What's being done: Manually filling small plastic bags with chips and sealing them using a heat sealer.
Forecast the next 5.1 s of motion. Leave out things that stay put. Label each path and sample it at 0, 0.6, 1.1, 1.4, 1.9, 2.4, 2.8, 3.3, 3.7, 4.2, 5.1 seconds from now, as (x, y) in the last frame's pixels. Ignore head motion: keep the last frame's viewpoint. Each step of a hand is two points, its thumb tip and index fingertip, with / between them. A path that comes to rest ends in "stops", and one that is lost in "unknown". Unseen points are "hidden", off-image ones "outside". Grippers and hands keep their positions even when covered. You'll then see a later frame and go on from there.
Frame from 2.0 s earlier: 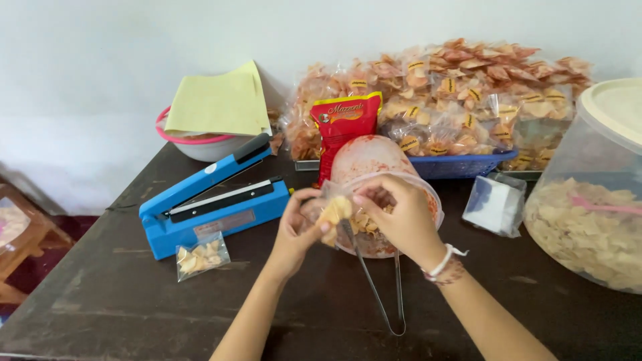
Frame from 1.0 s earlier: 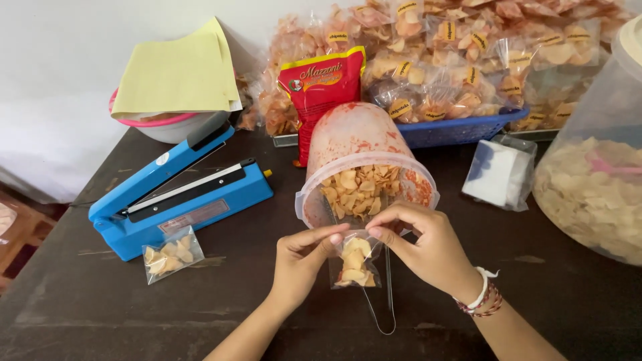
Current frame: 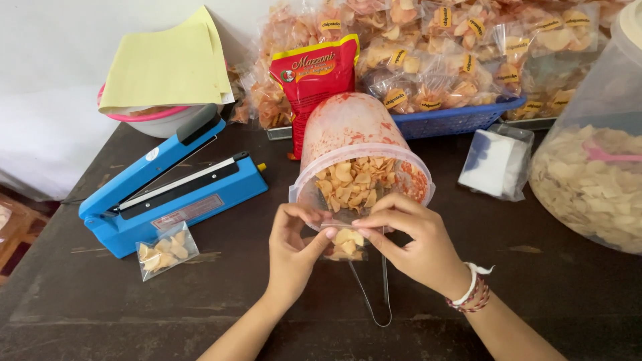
small clear bag of chips: (346, 242) (344, 240) (349, 249) (351, 245) (353, 246) (352, 234) (350, 242) (254, 224) (190, 255) stops
left hand: (333, 229)/(312, 225) (330, 228)/(332, 226) (334, 231)/(336, 228) (330, 225)/(336, 222) (337, 234)/(321, 201) (340, 231)/(337, 215) (342, 241)/(344, 233) (229, 199)/(227, 194) (177, 233)/(164, 216) (277, 164)/(286, 160) (280, 204)/(289, 201)
right hand: (362, 230)/(355, 225) (356, 233)/(357, 194) (369, 220)/(373, 185) (367, 223)/(373, 189) (372, 219)/(374, 191) (364, 223)/(356, 202) (365, 234)/(361, 233) (444, 182)/(440, 190) (536, 135)/(519, 133) (483, 190)/(479, 180) (499, 172)/(496, 173)

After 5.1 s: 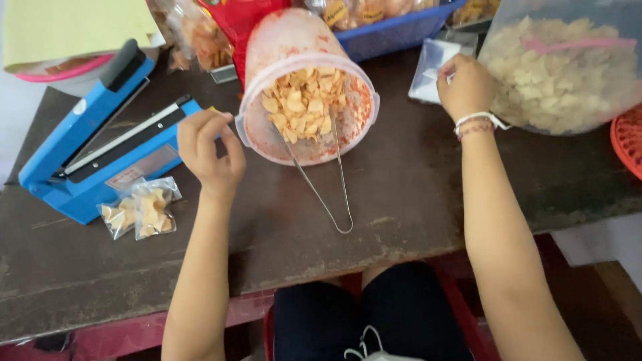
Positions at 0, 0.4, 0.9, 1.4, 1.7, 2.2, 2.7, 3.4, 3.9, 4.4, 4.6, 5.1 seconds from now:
small clear plastic bag: hidden (467, 55) (317, 181) (305, 151) (307, 148) (300, 149) (299, 151) (299, 155) (300, 163) (296, 162) (297, 163) (304, 167)
left hand: (217, 125)/(226, 120) (254, 153)/(248, 142) (328, 161)/(323, 136) (317, 157)/(316, 148) (315, 155)/(315, 146) (310, 158)/(313, 147) (311, 159)/(314, 152) (309, 161)/(313, 156) (312, 168)/(315, 167) (317, 170)/(321, 169) (317, 170)/(316, 166) (321, 183)/(321, 164)
right hand: (444, 74)/(441, 75) (480, 29)/(469, 34) (327, 131)/(317, 125) (335, 117)/(325, 105) (325, 121)/(325, 127) (316, 134)/(311, 130) (317, 134)/(309, 132) (312, 148)/(302, 133) (307, 149)/(297, 150) (312, 157)/(301, 160) (313, 163)/(304, 161) (329, 167)/(327, 171)

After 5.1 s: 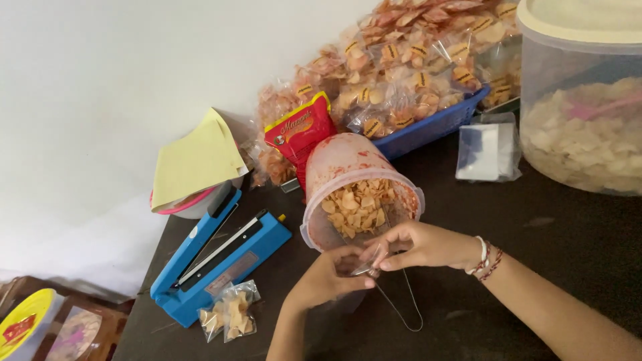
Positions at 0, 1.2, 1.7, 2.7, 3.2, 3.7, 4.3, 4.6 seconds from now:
small clear plastic bag: (358, 270) (369, 274) (368, 273) (328, 285) (320, 287) (312, 294) (312, 295) (316, 292)
metal tongs: (392, 281) (392, 281) (392, 281) (392, 281) (392, 281) (381, 268) (389, 209) (377, 204)
left hand: (376, 284)/(374, 264) (373, 282)/(372, 260) (371, 278)/(371, 259) (324, 297)/(336, 275) (318, 295)/(331, 275) (311, 297)/(330, 279) (314, 296)/(329, 279) (319, 295)/(334, 277)
right hand: (379, 269)/(379, 272) (380, 286)/(358, 269) (380, 283)/(357, 264) (384, 271)/(363, 277) (413, 282)/(367, 289) (380, 289)/(363, 293) (368, 229)/(355, 210) (356, 227)/(354, 206)

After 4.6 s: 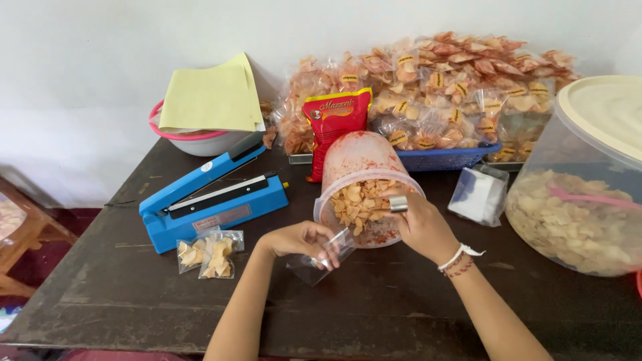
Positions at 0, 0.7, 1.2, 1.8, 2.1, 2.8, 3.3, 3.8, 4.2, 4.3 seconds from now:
small clear plastic bag: (322, 257) (344, 256) (344, 268) (338, 266) (332, 261) (326, 260) (326, 265) stops
metal tongs: (391, 203) (400, 241) (392, 221) (390, 215) (394, 211) (389, 210) (393, 195) (403, 197) (393, 210) (389, 213)
left hand: (326, 260)/(340, 250) (343, 256)/(358, 260) (348, 263)/(364, 258) (344, 262)/(358, 258) (335, 255)/(351, 250) (328, 256)/(345, 250) (330, 265)/(348, 257) stops
right hand: (382, 215)/(386, 196) (383, 221)/(392, 206) (373, 216)/(383, 201) (377, 221)/(380, 215) (377, 226)/(385, 211) (375, 218)/(388, 204) (382, 203)/(393, 205) (397, 206)/(411, 205) (379, 212)/(389, 204) (374, 214)/(382, 205)

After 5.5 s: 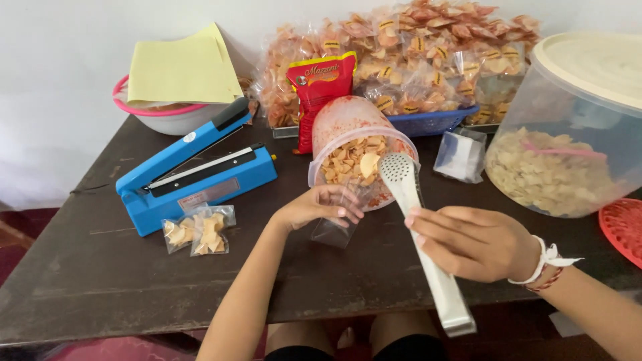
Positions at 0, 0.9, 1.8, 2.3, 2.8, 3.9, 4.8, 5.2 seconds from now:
small clear plastic bag: (339, 218) (332, 221) (357, 230) (354, 226) (353, 231) (348, 234) (352, 235) (352, 238)
metal tongs: (425, 241) (433, 217) (395, 219) (397, 194) (409, 188) (388, 194) (395, 193) (394, 190)
left hand: (348, 214)/(357, 205) (342, 214)/(352, 201) (352, 225)/(362, 209) (346, 220)/(352, 207) (346, 221)/(350, 208) (343, 222)/(350, 210) (352, 225)/(360, 218) (351, 229)/(360, 221)
right hand: (423, 245)/(425, 243) (433, 253)/(424, 220) (381, 224)/(404, 210) (384, 206)/(402, 191) (405, 197)/(416, 186) (383, 201)/(395, 194) (383, 203)/(403, 186) (380, 196)/(400, 177)

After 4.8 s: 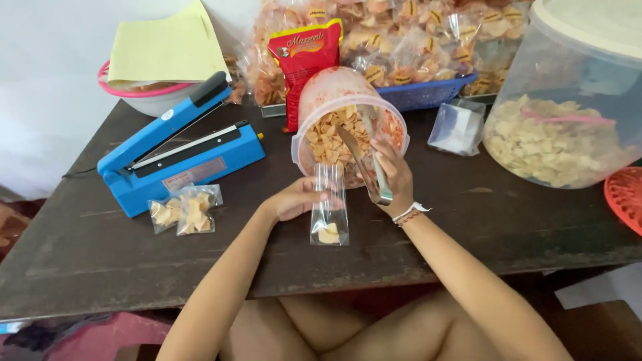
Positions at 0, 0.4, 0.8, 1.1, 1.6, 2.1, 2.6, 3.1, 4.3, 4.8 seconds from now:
small clear plastic bag: (329, 207) (329, 210) (330, 207) (331, 203) (332, 201) (332, 201) (329, 196) (328, 199) (336, 189) (333, 188)
metal tongs: (368, 160) (365, 157) (368, 129) (369, 122) (380, 123) (370, 135) (373, 145) (363, 147) (415, 107) (419, 103)
left hand: (328, 197)/(339, 190) (328, 200)/(339, 193) (329, 197)/(339, 193) (332, 193)/(342, 190) (332, 195)/(344, 187) (332, 197)/(344, 188) (326, 196)/(337, 186) (326, 199)/(336, 189) (336, 180)/(342, 171) (338, 181)/(337, 175)
right hand: (356, 172)/(375, 153) (351, 164)/(370, 143) (352, 135)/(367, 115) (350, 124)/(362, 109) (368, 130)/(379, 126) (367, 143)/(366, 122) (365, 154)/(361, 133) (357, 152)/(356, 139) (417, 111)/(428, 101) (429, 102)/(439, 92)

